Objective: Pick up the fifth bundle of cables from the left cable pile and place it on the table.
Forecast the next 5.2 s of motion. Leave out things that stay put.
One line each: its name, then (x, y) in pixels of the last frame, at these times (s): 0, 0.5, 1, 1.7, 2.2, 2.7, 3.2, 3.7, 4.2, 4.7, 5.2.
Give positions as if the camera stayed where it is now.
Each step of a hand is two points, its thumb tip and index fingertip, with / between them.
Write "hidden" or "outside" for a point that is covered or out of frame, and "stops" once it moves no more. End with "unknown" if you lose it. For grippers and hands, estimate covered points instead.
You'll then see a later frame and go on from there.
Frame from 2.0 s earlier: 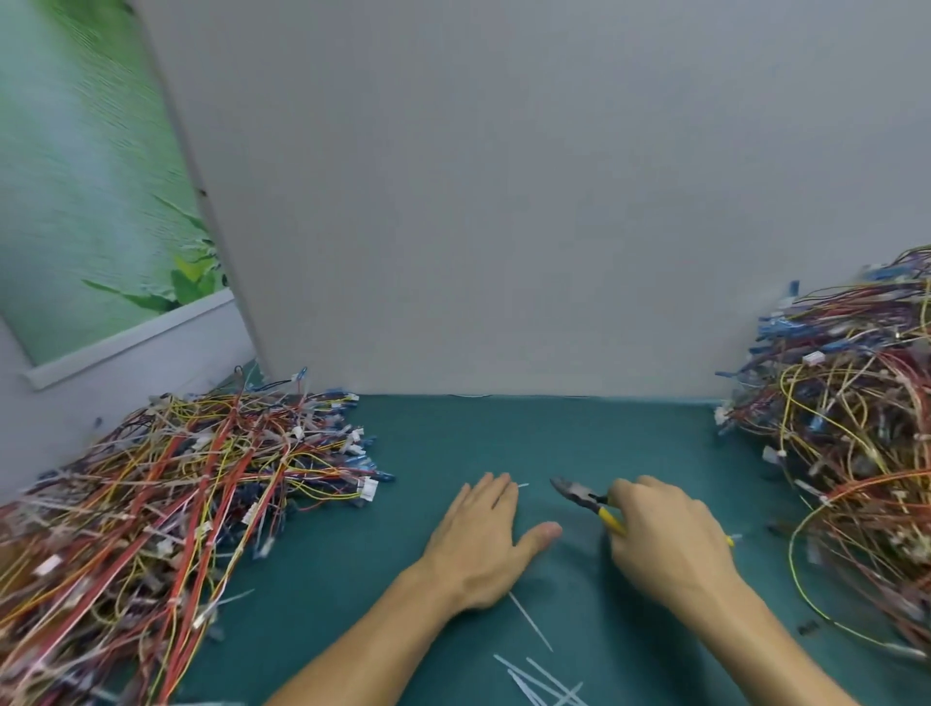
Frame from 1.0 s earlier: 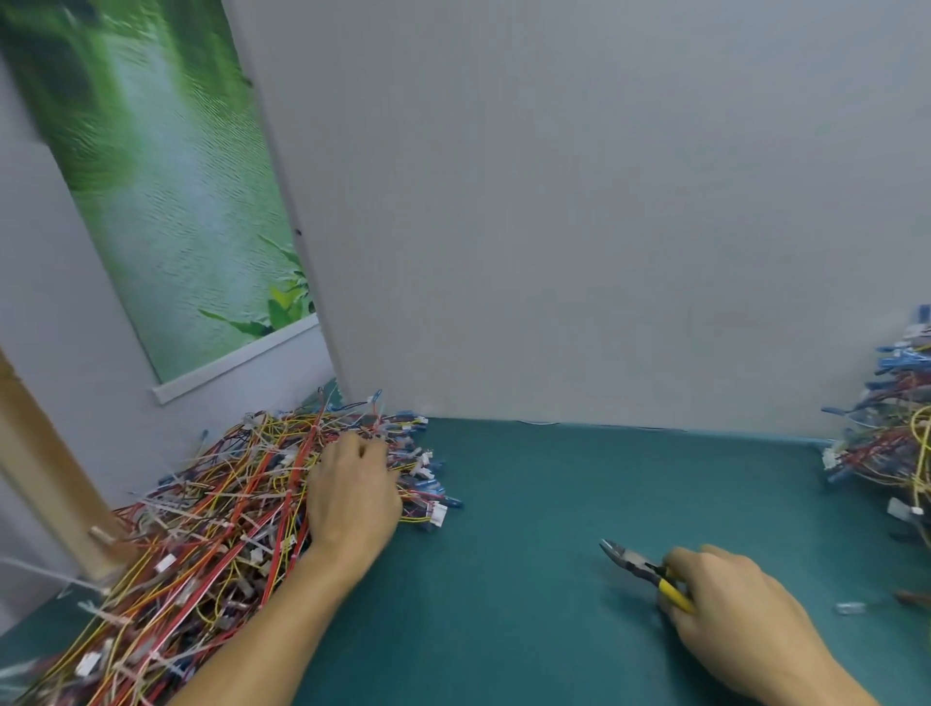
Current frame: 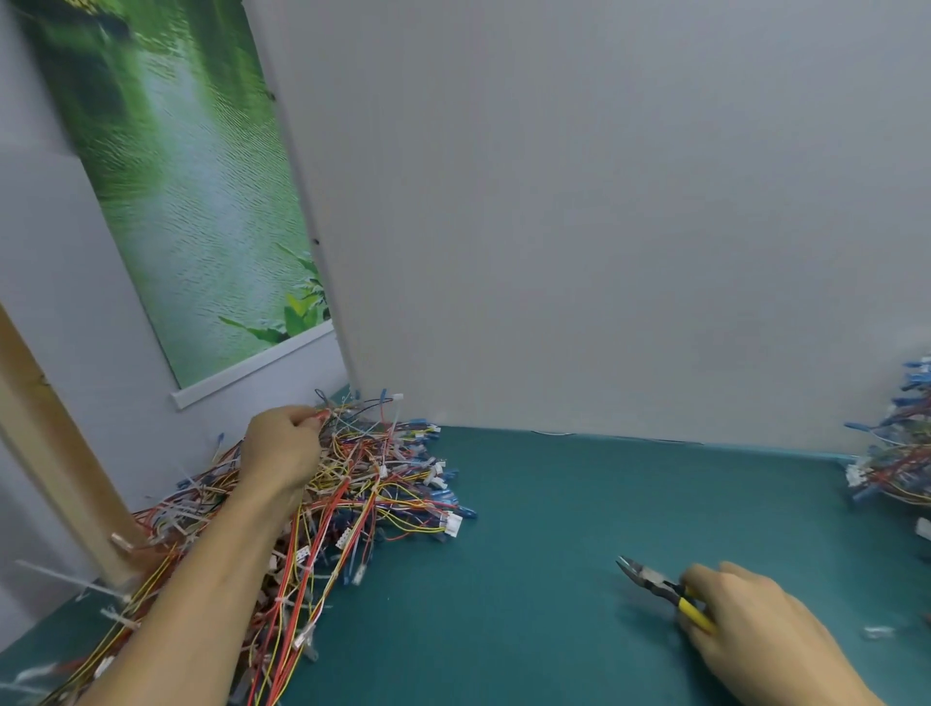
zip-tied multicolored cable bundle: hidden hidden hidden hidden hidden hidden hidden hidden (380, 458) (407, 470) (403, 480)
left hand: (309, 419)/(311, 409) (342, 411)/(344, 434) (389, 455)/(380, 460) (296, 460)/(306, 472) (337, 428)/(334, 452) (279, 405)/(279, 428) (359, 466)/(353, 477) (330, 390)/(338, 400) (369, 362)/(375, 372) (423, 396)/(414, 414) (405, 405)/(418, 410)

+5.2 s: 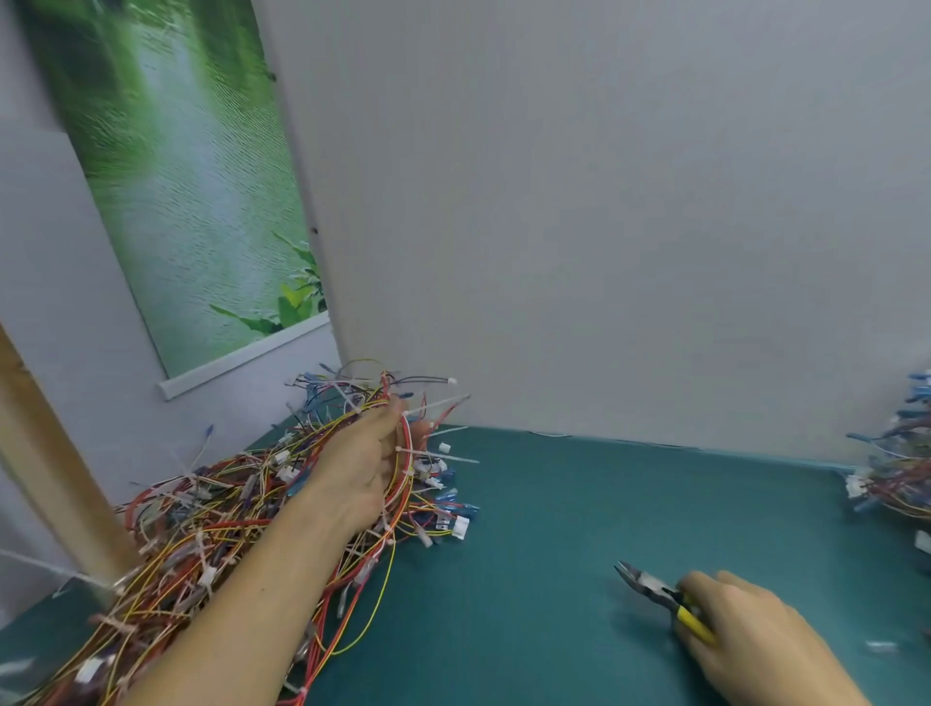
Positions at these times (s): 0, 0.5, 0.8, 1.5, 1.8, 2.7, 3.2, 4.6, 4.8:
yellow-handled pliers: (678, 609) (660, 556) (542, 460) (535, 383) (622, 369) (670, 381) (654, 425) (641, 436) (643, 446)
zip-tied multicolored cable bundle: (400, 480) (411, 443) (421, 456) (466, 443) (488, 429) (427, 441) (439, 437) (488, 503) (487, 507)
left hand: (404, 403)/(418, 408) (446, 432)/(445, 448) (449, 476)/(440, 487) (450, 448)/(459, 450) (434, 409)/(438, 403) (351, 306)/(374, 311) (342, 279)/(365, 299) (482, 476)/(493, 462) (486, 487)/(494, 476)
right hand: (653, 589)/(665, 588) (630, 550)/(665, 572) (510, 472)/(514, 457) (505, 382)/(515, 402) (570, 355)/(578, 385) (613, 369)/(616, 348) (602, 416)/(605, 400) (587, 426)/(582, 420) (592, 436)/(586, 431)

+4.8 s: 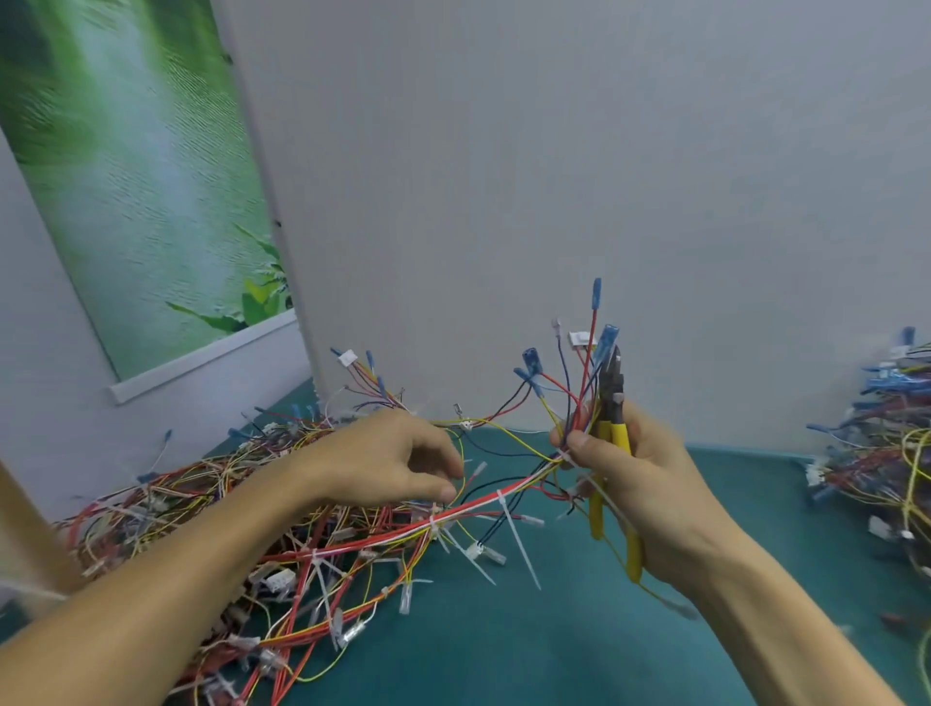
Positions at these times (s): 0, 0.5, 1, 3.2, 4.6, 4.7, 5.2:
yellow-handled pliers: (614, 444) (606, 450) (591, 472) hidden hidden outside (821, 598)
zip-tied multicolored cable bundle: (458, 509) (456, 514) (448, 535) hidden hidden (648, 450) (576, 573)
left hand: (458, 489)/(466, 477) (453, 444)/(474, 434) (461, 410)/(467, 421) unknown
right hand: (564, 434)/(558, 429) (556, 441)/(553, 433) (546, 465)/(544, 461) unknown

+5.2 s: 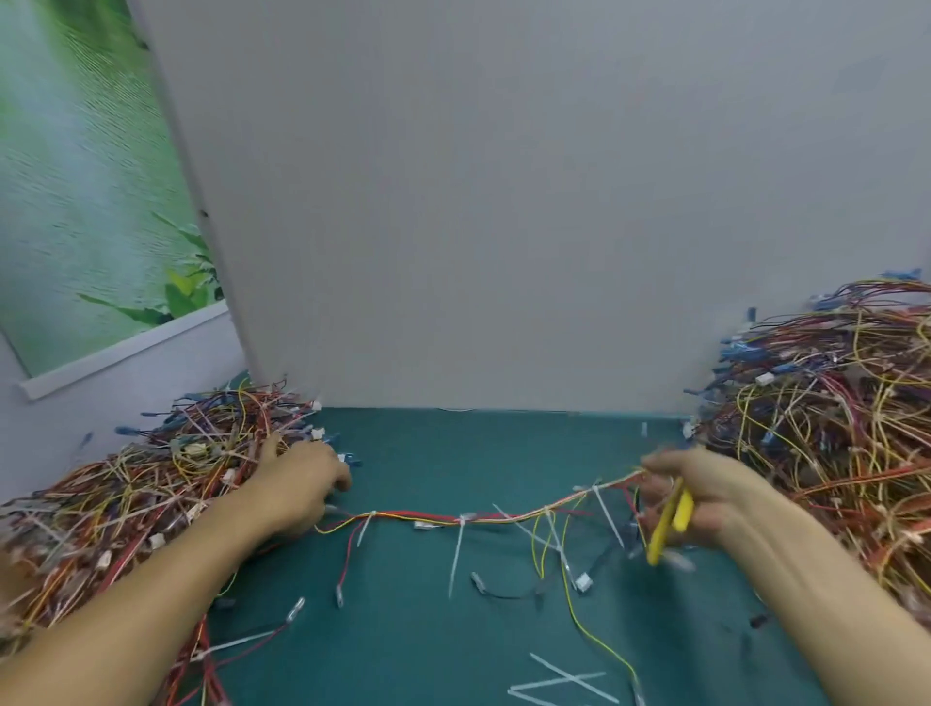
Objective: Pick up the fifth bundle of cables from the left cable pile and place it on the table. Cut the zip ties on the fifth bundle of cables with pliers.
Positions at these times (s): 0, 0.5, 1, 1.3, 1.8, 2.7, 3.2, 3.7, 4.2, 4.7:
yellow-handled pliers: (673, 515) (717, 468) (615, 533) (611, 475) (577, 494) (539, 460) (568, 539) (591, 427) (647, 444) (653, 519)
zip-tied multicolored cable bundle: (495, 520) (522, 518) (522, 529) (525, 512) (527, 487) (523, 548) (524, 554) (537, 597) (535, 609) (533, 609)
left hand: (323, 493)/(349, 481) (484, 518)/(498, 499) (497, 536)/(508, 506) (502, 499)/(517, 496) (490, 473)/(514, 471) (479, 498)/(497, 518) (472, 493)/(489, 510) (469, 570)/(498, 574) (443, 522)/(420, 536) (436, 532)/(469, 487)
right hand: (637, 476)/(651, 469) (685, 476)/(707, 456) (609, 536)/(613, 530) (604, 479)/(603, 470) (581, 529)/(565, 515) (527, 494)/(526, 482) (572, 575)/(569, 575) (561, 427)/(579, 430) (622, 445)/(645, 448) (654, 536)/(655, 527)

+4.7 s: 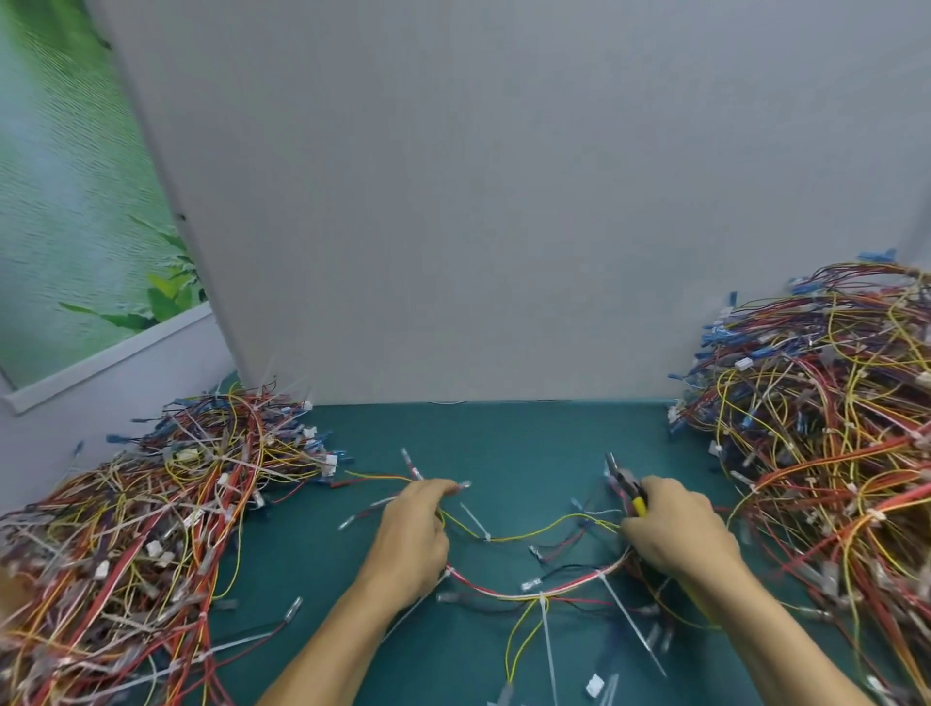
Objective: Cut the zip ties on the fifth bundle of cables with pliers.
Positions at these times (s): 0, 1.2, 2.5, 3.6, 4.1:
yellow-handled pliers: (639, 504) (629, 523) (639, 523) (696, 533) (716, 555)
zip-tied multicolored cable bundle: (524, 595) (521, 631) (511, 609) (513, 612) (529, 602)
left hand: (428, 526)/(459, 481) (365, 466)/(367, 463) (462, 522)/(467, 458) outside (521, 603)/(540, 581)
right hand: (639, 521)/(641, 512) (624, 531)/(626, 526) (602, 521)/(615, 535) (675, 540)/(686, 544) (704, 575)/(708, 572)

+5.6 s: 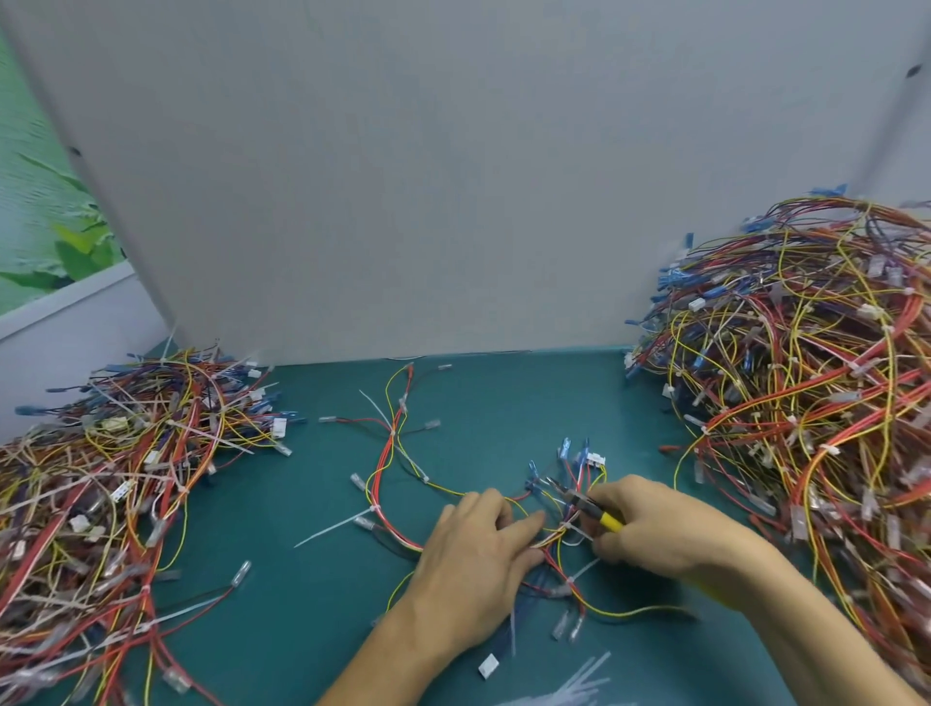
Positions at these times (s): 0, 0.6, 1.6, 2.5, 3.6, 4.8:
yellow-handled pliers: (610, 521) (664, 477) (636, 492) (620, 510) (613, 513) (658, 502)
zip-tied multicolored cable bundle: (451, 550) (490, 549) (471, 546) stops
left hand: (545, 542)/(547, 504) (492, 474)/(501, 452) (551, 504)/(555, 506) (538, 495)/(543, 500) (535, 488)/(540, 496) (569, 512)/(556, 523)
right hand: (601, 545)/(601, 538) (612, 483)/(621, 464) (643, 511)/(624, 490) (628, 507)/(587, 481) (624, 511)/(618, 509) (668, 526)/(674, 525)

